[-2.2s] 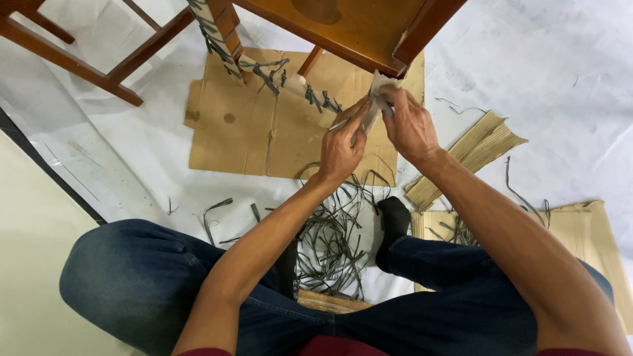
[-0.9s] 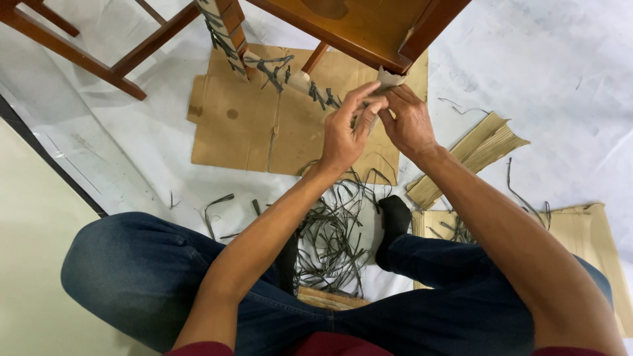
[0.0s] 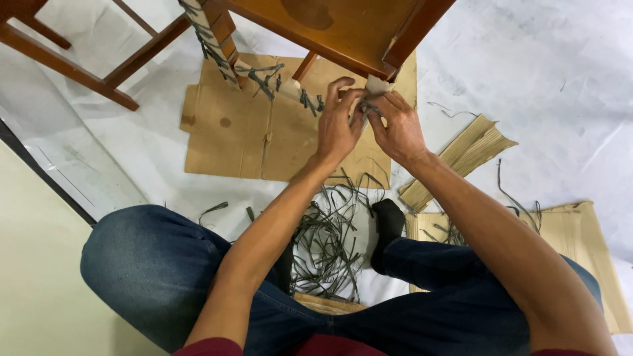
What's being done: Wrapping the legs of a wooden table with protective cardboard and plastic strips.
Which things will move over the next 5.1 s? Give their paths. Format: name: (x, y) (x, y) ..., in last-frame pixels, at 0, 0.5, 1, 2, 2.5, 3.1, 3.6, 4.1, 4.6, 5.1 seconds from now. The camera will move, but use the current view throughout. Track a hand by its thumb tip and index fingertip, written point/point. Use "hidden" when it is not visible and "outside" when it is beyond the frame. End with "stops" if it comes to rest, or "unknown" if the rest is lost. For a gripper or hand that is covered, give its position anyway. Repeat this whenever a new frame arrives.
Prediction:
folded cardboard sleeve: (374, 91) (373, 105) stops
dark plastic strip: (367, 105) (370, 107) (373, 113) (372, 112) (368, 93) (366, 96) (367, 92) (371, 97) (373, 101) (375, 100)
left hand: (357, 109)/(361, 88) (362, 110)/(362, 104) (364, 103)/(363, 109) (365, 99)/(367, 114) (341, 87)/(344, 86) (327, 80)/(330, 80) (327, 80)/(330, 79) (342, 77)/(344, 81) (360, 84)/(362, 87) (377, 106)/(371, 111)
right hand: (372, 113)/(367, 107) (373, 115)/(368, 110) (380, 120)/(377, 109) (373, 117)/(374, 111) (391, 105)/(395, 107) (410, 106)/(407, 109) (380, 102)/(392, 88) (381, 98)/(380, 98) (389, 98)/(386, 104) (393, 96)/(386, 104)

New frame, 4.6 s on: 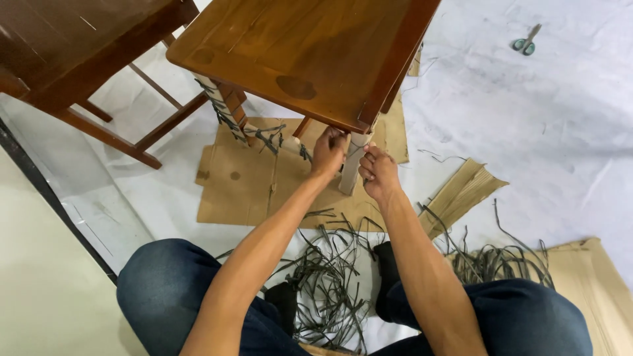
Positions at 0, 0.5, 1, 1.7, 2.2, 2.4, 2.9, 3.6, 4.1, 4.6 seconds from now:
dark plastic strip: (356, 148) (357, 148) (358, 148) (366, 144) (368, 154) (367, 154) (367, 152) (367, 150) (370, 149) (366, 145)
left hand: (343, 136)/(346, 138) (358, 152)/(355, 157) (357, 147)/(360, 153) (364, 145)/(367, 149) (362, 153)/(363, 154) (359, 152)/(361, 153) (359, 155)/(359, 155) (358, 154)/(356, 157) (363, 153)/(359, 152) (349, 140)/(347, 138)
right hand: (371, 145)/(368, 151) (374, 144)/(368, 150) (372, 151)/(362, 150) (360, 162)/(357, 165) (369, 158)/(366, 161) (370, 156)/(366, 159) (367, 158)/(367, 158) (373, 150)/(371, 152) (370, 151)/(367, 153) (395, 151)/(389, 152)

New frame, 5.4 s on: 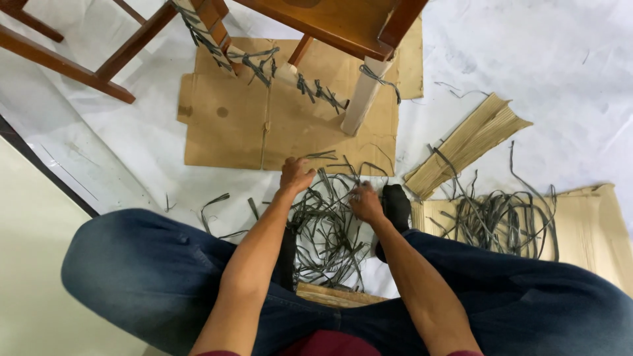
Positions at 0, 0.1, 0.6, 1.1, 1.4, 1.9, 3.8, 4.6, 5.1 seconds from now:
wooden table: (321, 17) (321, 17) (321, 17) (321, 17) (321, 17) (321, 17) (339, 17) (328, 13) (315, 21)
dark plastic strip: (319, 155) (319, 155) (325, 143) (357, 167) (342, 182) (324, 200) (385, 128) (394, 119) (401, 122)
left hand: (314, 172)/(306, 161) (315, 177)/(305, 165) (320, 157)/(314, 153) (349, 157)/(350, 152) (332, 167)/(332, 162) (321, 192)/(320, 188) (222, 0)/(232, 12) (210, 1)/(230, 15) (299, 72)/(304, 74)
right hand: (352, 196)/(353, 190) (350, 201)/(352, 194) (361, 211)/(361, 209) (371, 182)/(370, 165) (353, 197)/(356, 179) (318, 205)/(322, 197) (367, 68)/(381, 39) (371, 67)/(383, 47) (402, 80)/(396, 68)

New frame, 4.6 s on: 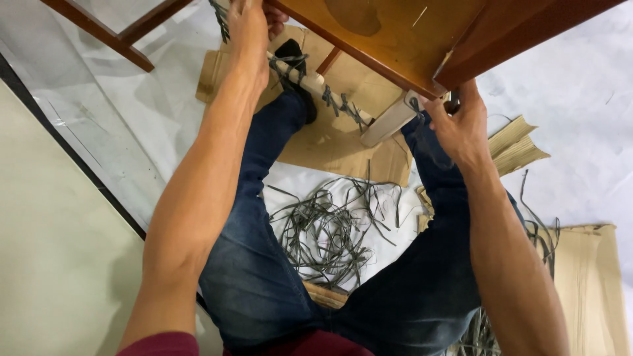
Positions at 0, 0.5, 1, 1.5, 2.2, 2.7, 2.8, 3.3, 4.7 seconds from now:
wooden table: (396, 32) (403, 44) stops
dark plastic strip: (439, 153) (438, 146) (431, 147) (433, 111) (393, 157) (388, 155) (390, 153) (377, 142) (406, 134)
left hand: outside/(274, 6) (337, 75)/(342, 78) (386, 109)/(386, 103) (388, 100)/(387, 99) (382, 129)/(377, 132) (377, 151)/(375, 152) (379, 155)/(377, 155) (392, 170)/(388, 168) (383, 131)/(382, 132)
right hand: (427, 95)/(444, 73) (449, 102)/(446, 88) (408, 100)/(413, 88) (433, 107)/(431, 98) (400, 154)/(396, 144) (398, 146)/(398, 139) (396, 147)/(397, 140) (396, 157)/(391, 137) (422, 136)/(419, 142)

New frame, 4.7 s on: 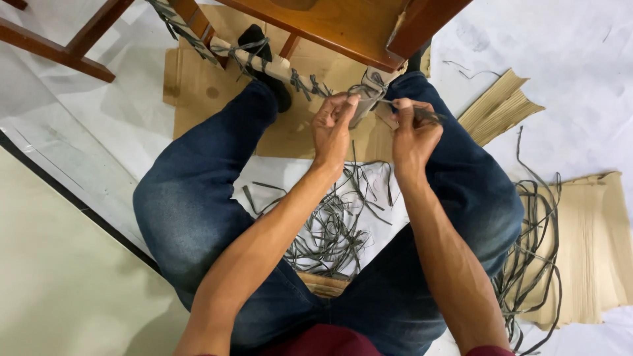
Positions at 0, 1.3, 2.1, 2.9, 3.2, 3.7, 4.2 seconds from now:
left hand: (354, 100)/(355, 101) (348, 90)/(349, 91) (365, 98)/(368, 100) (365, 104)/(366, 105) (368, 108)/(359, 103) (371, 110)/(370, 98) (343, 109)/(340, 99)
right hand: (398, 100)/(396, 106) (388, 99)/(382, 106) (371, 118)/(363, 121) (376, 107)/(371, 112) (383, 101)/(374, 113) (381, 101)/(373, 114) (409, 105)/(402, 107)

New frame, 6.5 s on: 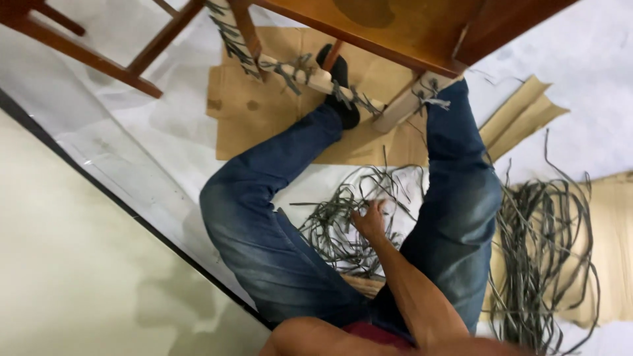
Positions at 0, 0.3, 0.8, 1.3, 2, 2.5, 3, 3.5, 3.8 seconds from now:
dark plastic strip: hidden hidden (338, 192) (339, 198) (326, 184) (312, 170) (365, 110) (384, 108) (375, 115)
right hand: (352, 211)/(368, 200) (351, 214)/(371, 204) (357, 191)/(366, 185) (346, 205)/(344, 199) (340, 218)/(345, 216) (405, 172)/(400, 170) (426, 86)/(419, 86) (419, 101)/(414, 100) (414, 119)/(409, 118)

